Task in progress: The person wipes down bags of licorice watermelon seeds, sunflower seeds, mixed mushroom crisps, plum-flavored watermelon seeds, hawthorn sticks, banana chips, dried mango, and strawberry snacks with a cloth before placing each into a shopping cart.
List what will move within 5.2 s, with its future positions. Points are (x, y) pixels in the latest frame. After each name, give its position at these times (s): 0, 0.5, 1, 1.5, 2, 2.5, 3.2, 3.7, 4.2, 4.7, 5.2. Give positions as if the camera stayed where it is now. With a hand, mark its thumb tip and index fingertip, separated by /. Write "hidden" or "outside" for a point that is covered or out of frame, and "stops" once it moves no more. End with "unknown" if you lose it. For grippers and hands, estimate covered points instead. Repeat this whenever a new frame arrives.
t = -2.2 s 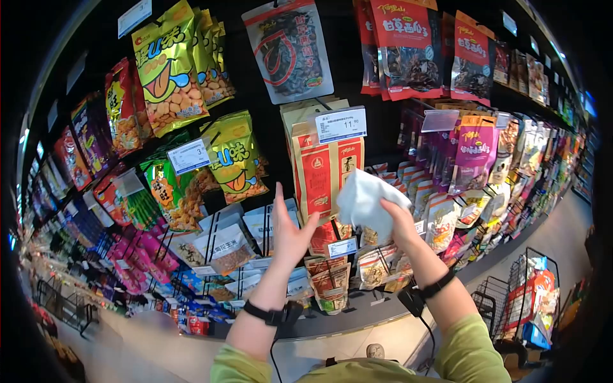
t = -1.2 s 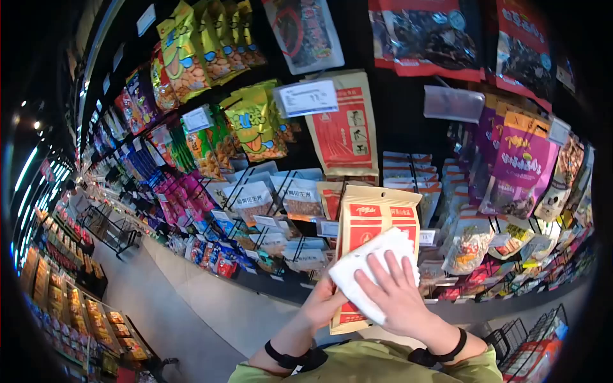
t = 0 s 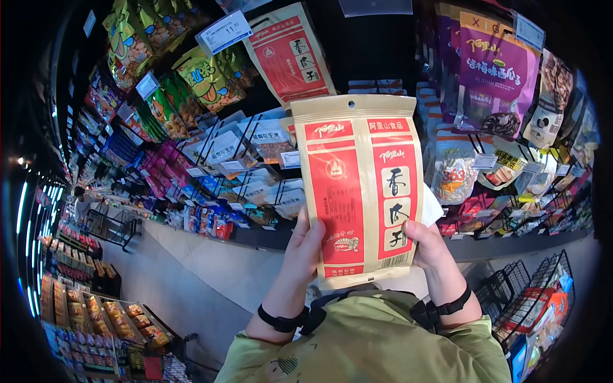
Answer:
white cloth: (430, 206) (432, 199) (443, 196) (430, 191) (361, 204) (423, 191) (416, 175) (408, 180) (400, 185) (432, 149) (458, 206)
red and tan sunflower seed bag: (358, 190) (368, 198) (377, 173) (374, 143) (324, 158) (343, 171) (336, 186) (336, 188) (340, 181) (396, 207) (426, 195)
left hand: (320, 220)/(316, 193) (319, 267)/(322, 181) (342, 252)/(317, 173) (394, 268)/(348, 185) (325, 267)/(330, 194) (320, 269)/(341, 205) (300, 222)/(324, 200) (292, 215)/(320, 193) (311, 229)/(328, 196) (371, 263)/(388, 209) (374, 248)/(406, 214)
right hand: (408, 223)/(392, 196) (414, 200)/(389, 192) (420, 210)/(407, 180) (389, 224)/(414, 159) (368, 246)/(354, 213) (411, 225)/(423, 169) (417, 201)/(394, 188) unknown

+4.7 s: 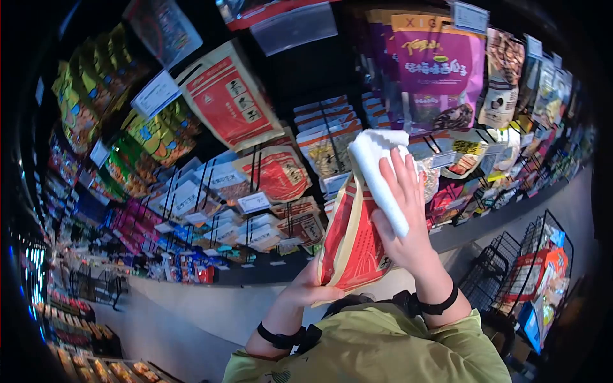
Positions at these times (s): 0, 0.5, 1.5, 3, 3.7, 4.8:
white cloth: (379, 172) (419, 219) (527, 334) (546, 205) (541, 167) (530, 147)
red and tan sunflower seed bag: (352, 239) (378, 224) (508, 293) (550, 301) stops
beige mixed mushroom crisps bag: (502, 79) (502, 79) (502, 79) (502, 79) (506, 80) (520, 176)
left hand: (343, 294)/(349, 238) (343, 278)/(369, 237) (503, 296)/(507, 280) (510, 133)/(493, 93) (517, 111)/(501, 91) (510, 183)/(508, 185)
right hand: (371, 216)/(380, 166) (409, 256)/(427, 218) (528, 322)/(531, 316) (551, 213)/(546, 203) (548, 171)/(542, 163) (529, 188)/(529, 149)

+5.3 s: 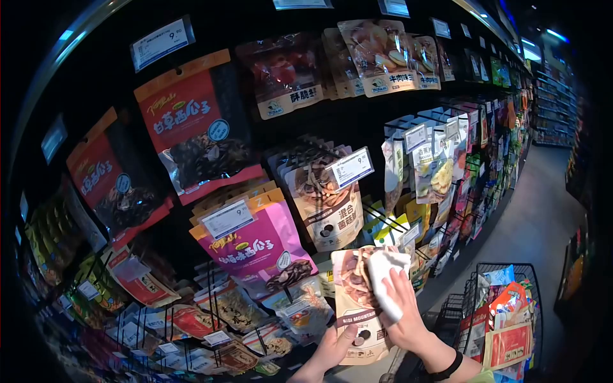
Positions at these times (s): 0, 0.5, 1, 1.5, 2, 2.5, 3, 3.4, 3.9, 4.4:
white cloth: (387, 280) (417, 313) (406, 307) (397, 302) (386, 295) (431, 306) (424, 319) (429, 319) (432, 315) (433, 314)
beige mixed mushroom crisps bag: (362, 306) (370, 300) (387, 276) (372, 275) (383, 299) (384, 298) (390, 305) (394, 305) (398, 305) (400, 302)
left hand: (353, 324)/(361, 320) (338, 317)/(346, 307) (378, 325)/(357, 297) (374, 331)/(351, 289) (345, 363)/(355, 325) (335, 348)/(358, 304) (358, 332)/(376, 310) (355, 324)/(375, 309) (360, 318)/(378, 306) (363, 314)/(381, 302)
right hand: (384, 317)/(386, 282) (406, 322)/(396, 298) (419, 295)/(410, 261) (399, 320)/(392, 294) (381, 333)/(383, 297) (432, 299)/(422, 286) (413, 314)/(408, 302) (418, 313)/(412, 304) (421, 312)/(415, 302) (422, 310)/(417, 300)

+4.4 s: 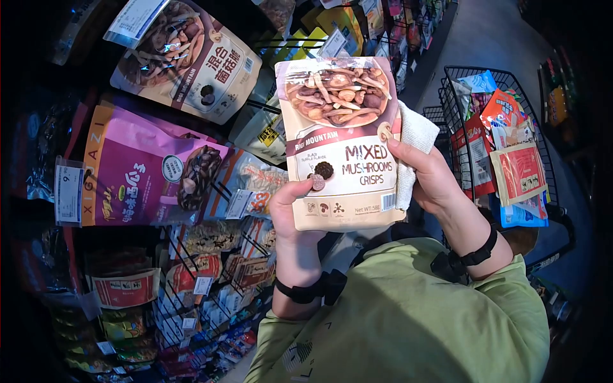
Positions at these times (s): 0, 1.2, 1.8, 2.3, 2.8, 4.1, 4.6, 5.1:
white cloth: (415, 144) (485, 208) (538, 151) (453, 83) (288, 207) (302, 214) (368, 112) (423, 129)
beige mixed mushroom crisps bag: (341, 145) (450, 140) (508, 124) (500, 118) (491, 112) stops
purple plum watermelon seed bag: (151, 170) (151, 170) (151, 170) (151, 170) (151, 170) (295, 161) (339, 162) (328, 139)
left hand: (302, 183)/(324, 150) (440, 151)/(450, 147) (473, 151)/(470, 141) (370, 147)/(367, 129) (178, 229)/(152, 241) (279, 217)/(294, 196) (331, 205)/(338, 181) (306, 195)/(314, 172)
right hand: (394, 143)/(381, 128) (493, 186)/(486, 170) (540, 150)/(542, 146) (467, 96)/(454, 74) (294, 207)/(278, 193) (328, 256)/(285, 233) (374, 165)/(357, 117) (417, 140)/(401, 120)

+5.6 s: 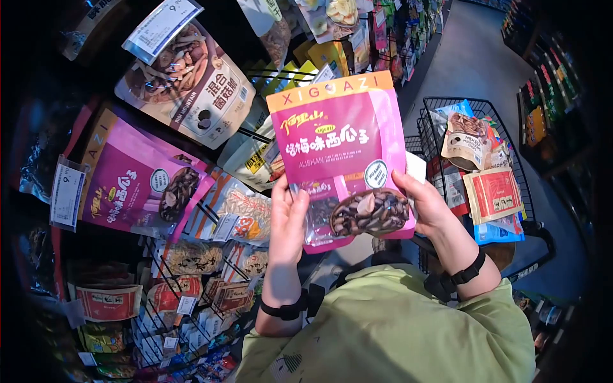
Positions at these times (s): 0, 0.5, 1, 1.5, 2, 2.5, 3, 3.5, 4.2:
white cloth: (415, 169) (331, 229) (350, 212) (409, 168) (393, 136) (425, 149) (434, 175) (438, 180) (441, 182)
purple plum watermelon seed bag: (343, 163) (280, 144) (274, 143) (306, 156) (346, 183) (344, 177) (356, 174) stops
left hand: (303, 191)/(296, 170) (292, 247)/(329, 180) (289, 254)/(297, 181) (282, 231)/(311, 177) (319, 236)/(351, 198) (315, 233)/(347, 193) (305, 223)/(338, 183) (315, 226)/(344, 184) (325, 233)/(350, 197)
right hand: (398, 172)/(379, 168) (354, 249)/(329, 221) (372, 238)/(343, 225) (400, 203)/(396, 166) (395, 176)/(392, 133) (416, 169)/(406, 153) (417, 179)/(400, 163) (421, 181)/(406, 165) (423, 185)/(409, 166)

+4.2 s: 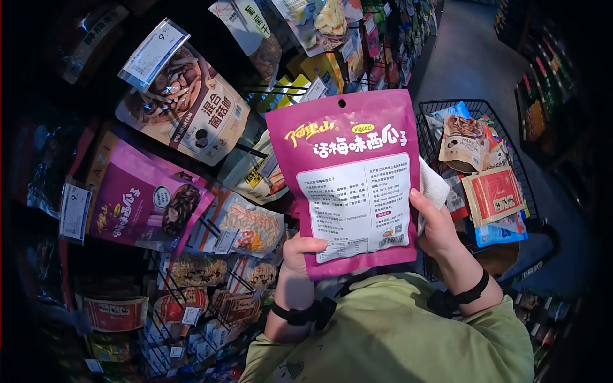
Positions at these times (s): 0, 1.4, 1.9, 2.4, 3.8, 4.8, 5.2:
white cloth: (432, 189) (359, 195) (413, 200) (346, 261) (302, 310) (434, 286) (487, 307)
purple plum watermelon seed bag: (350, 182) (329, 172) (326, 203) (276, 253) (262, 340) (381, 249) (464, 263)
left hand: (319, 244)/(343, 208) (336, 252)/(342, 193) (296, 274)/(323, 225) (260, 319)/(275, 281) (282, 382)/(266, 356) (356, 278)/(365, 260) (436, 293)/(447, 268)
right hand: (414, 192)/(400, 174) (380, 234)/(364, 193) (404, 202)/(391, 189) (326, 269)/(324, 238) (289, 321)/(287, 305) (411, 292)/(412, 269) (475, 304)/(482, 287)

